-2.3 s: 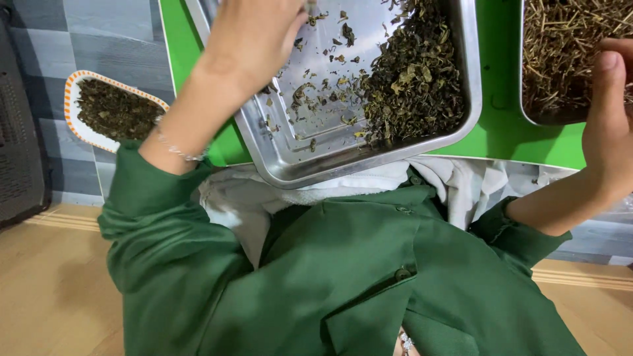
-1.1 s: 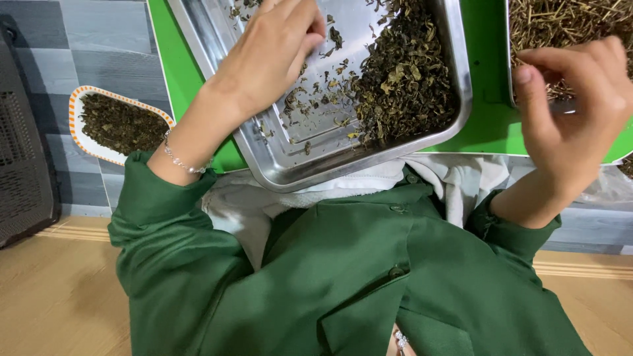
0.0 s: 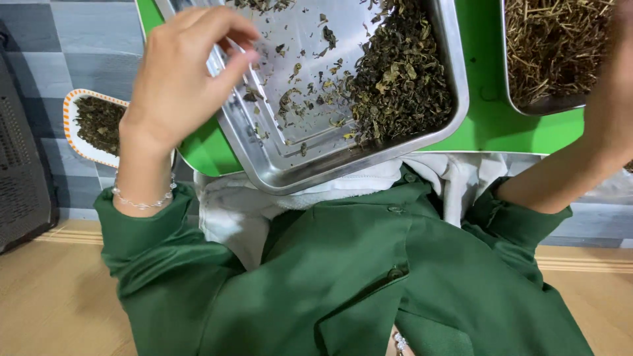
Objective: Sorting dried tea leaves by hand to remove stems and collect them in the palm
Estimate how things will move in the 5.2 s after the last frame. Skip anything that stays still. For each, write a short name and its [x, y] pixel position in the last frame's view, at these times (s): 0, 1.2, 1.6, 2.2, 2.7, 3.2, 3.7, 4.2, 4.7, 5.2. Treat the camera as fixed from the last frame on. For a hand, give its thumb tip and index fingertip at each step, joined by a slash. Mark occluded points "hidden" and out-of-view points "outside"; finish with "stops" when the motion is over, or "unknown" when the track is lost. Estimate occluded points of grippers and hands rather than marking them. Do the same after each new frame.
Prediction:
pile of dark tea leaves: [401, 84] [401, 84] [401, 84] [415, 59] [413, 54] [416, 42] [421, 43] [424, 45] [431, 48] [413, 80]
left hand: [255, 53]/[254, 40] [225, 75]/[221, 75] [240, 81]/[240, 78] [230, 75]/[233, 72] [257, 56]/[262, 55] [290, 75]/[293, 75] [285, 71]/[285, 81] [276, 69]/[285, 80] stops
right hand: [600, 23]/[607, 50] [271, 159]/[243, 77] [272, 159]/[247, 93] [300, 173]/[293, 115] [327, 194]/[331, 106] [334, 182]/[335, 94] [326, 119]/[348, 29] [314, 110]/[355, 13] [312, 85]/outside [328, 127]/[302, 93]

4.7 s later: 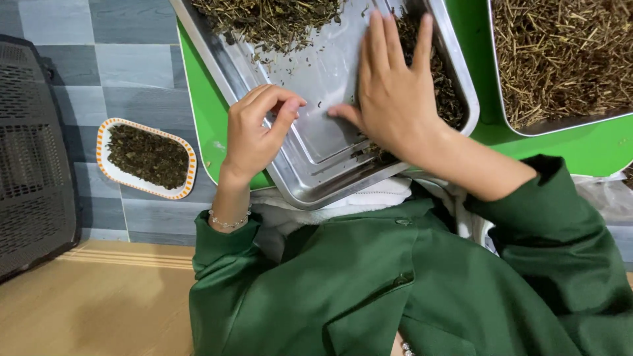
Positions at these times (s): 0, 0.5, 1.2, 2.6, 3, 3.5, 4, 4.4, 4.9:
small clump of tea leaves and stems: hidden hidden hidden hidden hidden hidden [326, 35] [308, 116] [305, 118]
left hand: [295, 97]/[301, 107] [292, 98]/[299, 106] [298, 100]/[299, 107] [264, 89]/[265, 84] [243, 75]/[254, 77] [255, 75]/[263, 81] [251, 77]/[259, 81] [268, 83]/[271, 84] [295, 115]/[291, 97]
right hand: [323, 112]/[361, 31] [338, 148]/[315, 118] [408, 31]/[421, 33] [433, 55]/[451, 26] unknown

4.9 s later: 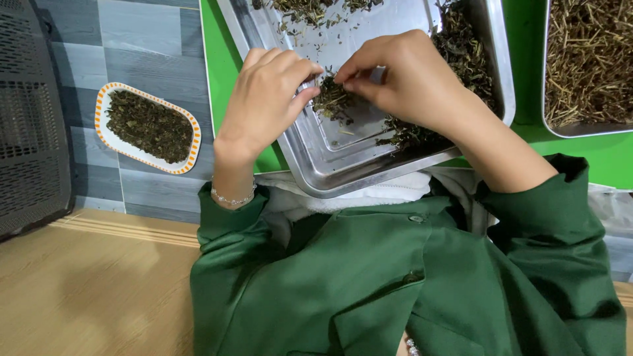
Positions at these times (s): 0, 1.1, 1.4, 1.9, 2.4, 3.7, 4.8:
small clump of tea leaves and stems: [332, 97] [348, 98] stops
left hand: [319, 93]/[317, 74] [313, 78]/[304, 65] [293, 76]/[299, 75] [306, 78]/[303, 79] [298, 102]/[302, 80] [298, 82]/[332, 59] [242, 60]/[254, 89]
right hand: [346, 91]/[336, 84] [354, 92]/[345, 85] [347, 97]/[340, 88] [346, 95]/[352, 91] [359, 89]/[345, 73] [364, 80]/[348, 71] [348, 77]/[352, 71]

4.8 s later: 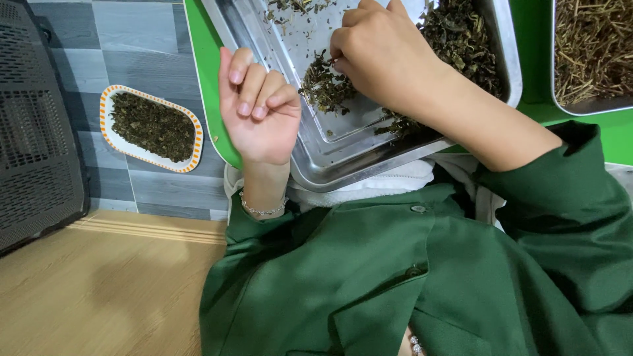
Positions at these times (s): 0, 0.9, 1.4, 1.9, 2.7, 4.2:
small bunch of tea stems: hidden [299, 97] [262, 95] [293, 92] [293, 90] [297, 89]
left hand: [223, 54]/[235, 84] [271, 61]/[300, 34] [224, 75]/[245, 44] [268, 54]/[299, 23] [262, 59]/[290, 36] [274, 55]/[304, 28]
right hand: [339, 63]/[344, 58] [315, 37]/[295, 40] [338, 54]/[343, 52] [316, 82]/[312, 80] unknown

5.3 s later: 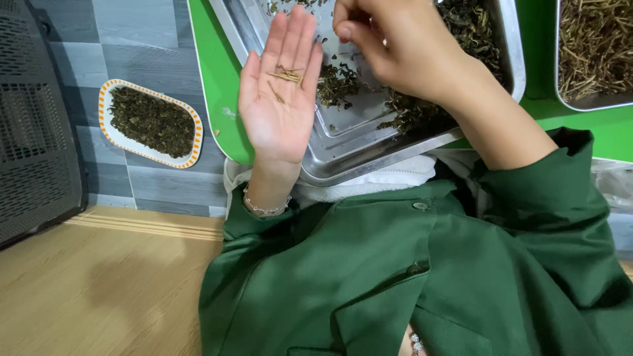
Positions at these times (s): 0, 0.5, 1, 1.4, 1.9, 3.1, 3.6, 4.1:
small bunch of tea stems: [285, 78] [299, 84] [277, 80] [300, 81] [267, 86] [306, 90] [265, 86] [264, 87]
left hand: [254, 51]/[284, 17] [275, 51]/[307, 25] [247, 54]/[273, 18] [273, 51]/[301, 24] [234, 64]/[249, 40] [290, 53]/[325, 28] [231, 66]/[248, 32] [232, 64]/[249, 39]
right hand: [346, 34]/[347, 40] [342, 26]/[340, 24] [347, 41]/[359, 41] [317, 64]/[304, 50] [334, 81]/[328, 81] [312, 82]/[304, 77] [342, 38]/[339, 36] [325, 70]/[337, 67]

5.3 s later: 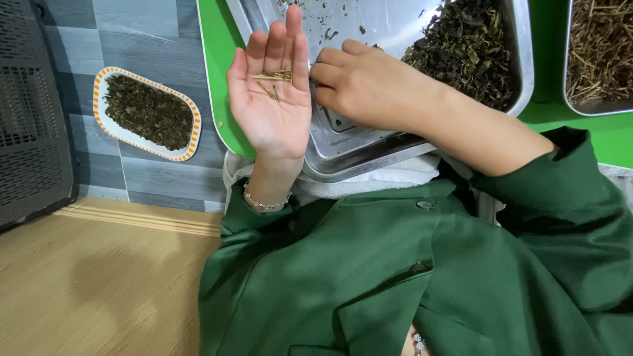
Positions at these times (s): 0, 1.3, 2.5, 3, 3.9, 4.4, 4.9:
small bunch of tea stems: [274, 79] [273, 74] [275, 74] [304, 79] [267, 77] [293, 75] [275, 77]
left hand: [241, 55]/[262, 37] [241, 49]/[251, 15] [241, 49]/[250, 22] [293, 44]/[326, 18] [230, 59]/[245, 20] [268, 45]/[301, 15] [240, 55]/[254, 18]
right hand: [329, 90]/[336, 94] [332, 83]/[343, 73] [335, 55]/[334, 56] [314, 73]/[305, 66] [329, 54]/[337, 56] [308, 60]/[317, 60] [319, 57]/[328, 50]

